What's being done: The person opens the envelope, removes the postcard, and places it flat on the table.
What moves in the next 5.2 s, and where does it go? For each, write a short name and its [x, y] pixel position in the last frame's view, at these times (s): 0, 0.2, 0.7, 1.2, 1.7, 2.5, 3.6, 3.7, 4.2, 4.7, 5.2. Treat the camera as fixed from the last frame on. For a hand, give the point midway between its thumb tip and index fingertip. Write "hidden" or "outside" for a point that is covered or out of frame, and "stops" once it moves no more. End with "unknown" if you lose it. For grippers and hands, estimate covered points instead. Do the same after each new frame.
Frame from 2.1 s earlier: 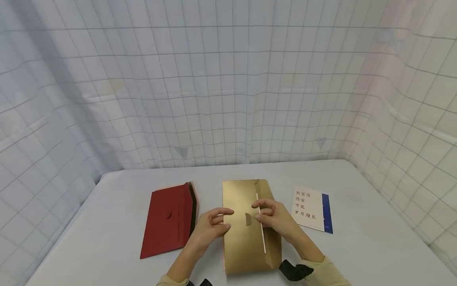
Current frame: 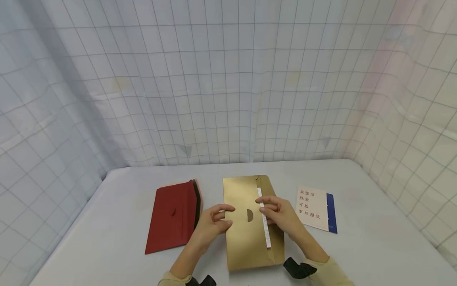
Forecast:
gold envelope: [248, 221] [248, 221] [248, 221] [248, 220] [246, 220] [242, 216] [237, 212] [236, 212] [234, 212] [232, 212] [229, 211]
white postcard with dark Chinese characters: [264, 218] [264, 218] [264, 218] [264, 216] [263, 215] [262, 212] [261, 208] [261, 208] [261, 207] [262, 207] [263, 204]
left hand: [227, 216] [227, 216] [227, 216] [227, 215] [224, 214] [221, 210] [214, 203] [213, 202] [211, 201] [209, 201] [206, 200]
right hand: [250, 206] [250, 205] [251, 205] [251, 204] [253, 204] [257, 200] [261, 197] [262, 197] [263, 196] [264, 195] [266, 193]

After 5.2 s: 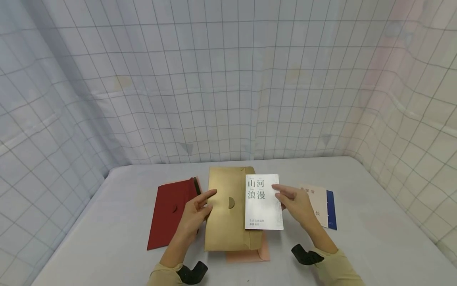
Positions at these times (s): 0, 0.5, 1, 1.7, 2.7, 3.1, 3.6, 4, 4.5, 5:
gold envelope: [229, 208] [226, 207] [221, 205] [210, 202] [193, 199] [183, 198] [172, 200] [166, 202] stops
white postcard with dark Chinese characters: [264, 202] [267, 200] [272, 197] [281, 193] [292, 189] [297, 188] [299, 188] [302, 189] [310, 190] [313, 193]
left hand: [207, 198] [204, 197] [199, 195] [188, 192] [170, 189] [161, 190] [149, 192] [144, 194] [139, 197] [139, 199]
right hand: [267, 191] [269, 189] [276, 186] [286, 182] [299, 180] [303, 180] [306, 179] [310, 180] [316, 183] [320, 188]

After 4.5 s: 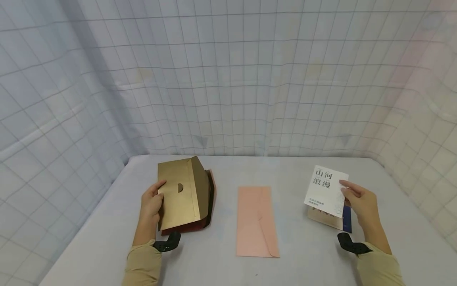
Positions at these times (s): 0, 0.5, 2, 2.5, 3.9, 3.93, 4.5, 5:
gold envelope: [179, 193] [178, 195] [182, 203] stops
white postcard with dark Chinese characters: [326, 191] [330, 194] [330, 204] stops
left hand: [155, 187] [155, 189] [163, 196] [166, 194] [174, 189] [174, 189] [193, 187] [211, 192]
right hand: [333, 184] [337, 189] [337, 199] [338, 200] [348, 194] [348, 194] [338, 188] [327, 188]

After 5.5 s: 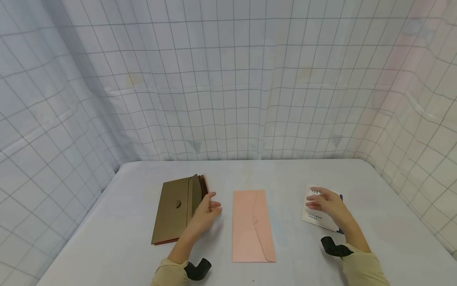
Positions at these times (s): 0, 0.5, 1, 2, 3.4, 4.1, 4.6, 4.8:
pink envelope: [252, 224] [252, 224] [252, 224] [252, 224] [255, 222] [255, 219] [254, 215] [253, 214]
left hand: [212, 200] [217, 207] [220, 208] [222, 209] [230, 210] [234, 211] [233, 208] [233, 207]
right hand: [304, 192] [299, 192] [283, 199] [270, 203] [261, 210] [257, 206] [251, 207] [251, 205]

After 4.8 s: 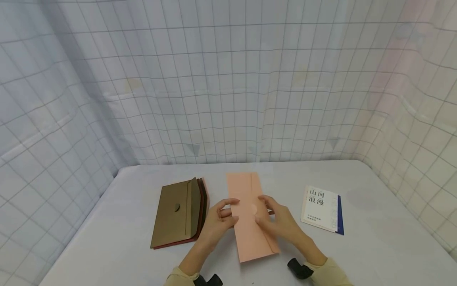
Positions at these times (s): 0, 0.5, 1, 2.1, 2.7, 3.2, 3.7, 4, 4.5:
pink envelope: [251, 215] [251, 215] [251, 215] [248, 209] [248, 207] [247, 207] [248, 209] [250, 211] [252, 212]
left hand: [231, 209] [231, 209] [231, 208] [223, 203] [223, 202] [223, 202] [225, 203] [227, 206] [229, 207]
right hand: [250, 207] [251, 207] [253, 205] [267, 188] [265, 192] [263, 195] [260, 198] [258, 199] [256, 201]

